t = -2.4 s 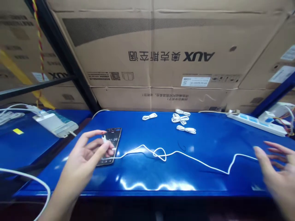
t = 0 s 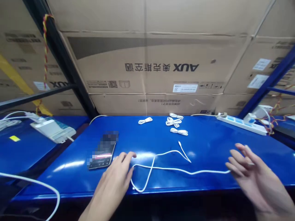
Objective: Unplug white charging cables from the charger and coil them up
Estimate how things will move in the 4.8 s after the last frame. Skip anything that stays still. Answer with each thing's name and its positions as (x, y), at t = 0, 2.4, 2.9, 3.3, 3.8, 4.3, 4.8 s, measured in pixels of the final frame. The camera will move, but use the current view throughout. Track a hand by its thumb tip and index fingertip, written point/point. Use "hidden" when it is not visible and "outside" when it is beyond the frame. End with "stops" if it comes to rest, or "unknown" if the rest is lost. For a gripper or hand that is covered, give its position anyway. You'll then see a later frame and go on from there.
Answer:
white charging cable: (166, 168) hidden hidden (166, 202) (172, 186) (150, 155) (156, 141)

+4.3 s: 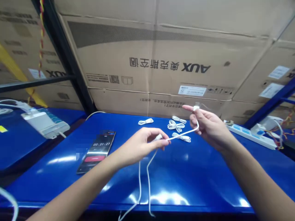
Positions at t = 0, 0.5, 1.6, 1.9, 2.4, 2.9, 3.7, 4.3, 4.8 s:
white charging cable: (150, 166) (157, 147) (167, 147) (173, 146) (170, 143) (172, 146) (181, 148) (172, 148) (184, 137)
left hand: (172, 141)/(169, 146) (168, 136)/(168, 140) (169, 141)/(171, 142) (177, 154)/(169, 148) (173, 141)/(172, 151) (177, 164)/(175, 168) (176, 159)/(173, 169) (170, 157)/(167, 155) (175, 157)/(174, 160)
right hand: (193, 108)/(182, 107) (178, 124)/(172, 132) (169, 146)/(164, 136) (176, 128)/(174, 136) (173, 152)/(173, 137) (175, 134)/(180, 141) (185, 126)/(185, 132) (172, 148)/(173, 151) (186, 126)/(185, 127)

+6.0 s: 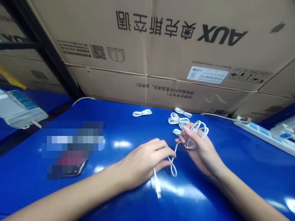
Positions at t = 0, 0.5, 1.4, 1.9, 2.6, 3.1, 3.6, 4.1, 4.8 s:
white charging cable: (191, 139) (179, 166) (190, 143) (185, 146) (182, 153) (177, 151) (173, 151) (169, 141) (173, 145)
left hand: (172, 165)/(175, 160) (165, 146)/(166, 150) (172, 167)/(169, 173) (178, 180)/(176, 185) (183, 172)/(173, 156) (180, 165)/(167, 153) (169, 160)/(161, 151) (162, 149)/(157, 147) (169, 145)/(167, 166)
right hand: (184, 128)/(188, 133) (183, 218)/(166, 175) (186, 126)/(185, 137) (177, 141)/(182, 160) (205, 135)/(179, 156) (183, 134)/(175, 146) (181, 131)/(170, 145) (189, 126)/(169, 133) (186, 135)/(176, 126)

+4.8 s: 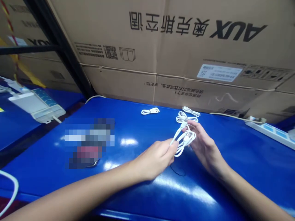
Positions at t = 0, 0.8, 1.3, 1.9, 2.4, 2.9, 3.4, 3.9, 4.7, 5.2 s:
white charging cable: (183, 141) (186, 178) (190, 170) (187, 157) (175, 132) (167, 126) (168, 127) (170, 125) (186, 145) (174, 131)
black twist tie: (177, 172) (177, 172) (177, 172) (177, 172) (177, 172) (177, 172) (175, 179) hidden hidden (176, 135)
left hand: (179, 142)/(176, 161) (191, 191)/(193, 206) (195, 162)/(197, 184) (191, 161)/(186, 173) (173, 140)/(170, 146) (170, 132)/(166, 138) (170, 134)/(167, 140) (171, 133)/(169, 142) (182, 152)/(181, 163) (174, 139)/(173, 147)
right hand: (197, 132)/(185, 123) (184, 169)/(184, 177) (193, 152)/(203, 170) (188, 146)/(201, 162) (200, 129)/(191, 129) (175, 166)/(166, 163) (174, 166)/(166, 167) (172, 151)/(171, 156) (180, 146)/(181, 147) (176, 139)/(174, 141)

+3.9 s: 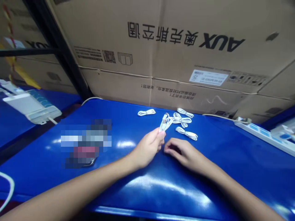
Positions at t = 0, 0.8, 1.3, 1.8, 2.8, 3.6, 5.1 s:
white charging cable: (164, 125) (178, 143) (168, 131) (168, 131) (171, 138) (172, 143) (172, 148)
black twist tie: hidden hidden (170, 134) (169, 136) hidden (171, 142) hidden
left hand: (165, 132)/(163, 141) (175, 149)/(174, 160) (168, 138)/(167, 145) (169, 138)/(165, 144) (172, 141)/(170, 150) (172, 142)/(172, 153) (172, 147)/(170, 154)
right hand: (166, 149)/(165, 154) (173, 144)/(174, 145) (170, 138)/(168, 140) (171, 139)/(173, 137) (169, 154)/(165, 134) (172, 150)/(167, 138) (172, 154)/(164, 143)

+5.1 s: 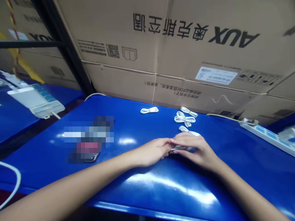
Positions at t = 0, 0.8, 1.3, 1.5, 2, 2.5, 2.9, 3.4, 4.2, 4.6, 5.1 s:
white charging cable: (176, 147) (176, 143) (176, 145) (176, 144) (176, 144) (175, 141) (174, 140) (175, 142) (174, 142) (173, 144) (174, 145)
black twist tie: hidden hidden (175, 145) (175, 144) (174, 142) (173, 140) (172, 138) (173, 140) (172, 140) (171, 143) (173, 142)
left hand: (176, 146)/(173, 153) (179, 143)/(180, 148) (179, 145)/(174, 144) (179, 144)/(175, 144) (177, 150)/(175, 146) (180, 145)/(172, 145) (179, 143)/(173, 143) (177, 137)/(174, 145) (176, 138)/(172, 145) (176, 140)/(173, 144) (177, 141)/(176, 144)
right hand: (176, 153)/(168, 142) (176, 145)/(170, 135) (175, 146)/(170, 137) (175, 145)/(170, 136) (174, 144)/(171, 134) (174, 144)/(175, 133) (173, 144)/(173, 138) (174, 143)/(173, 140) (173, 144)/(173, 142) (174, 146)/(171, 145) (177, 149)/(171, 149)

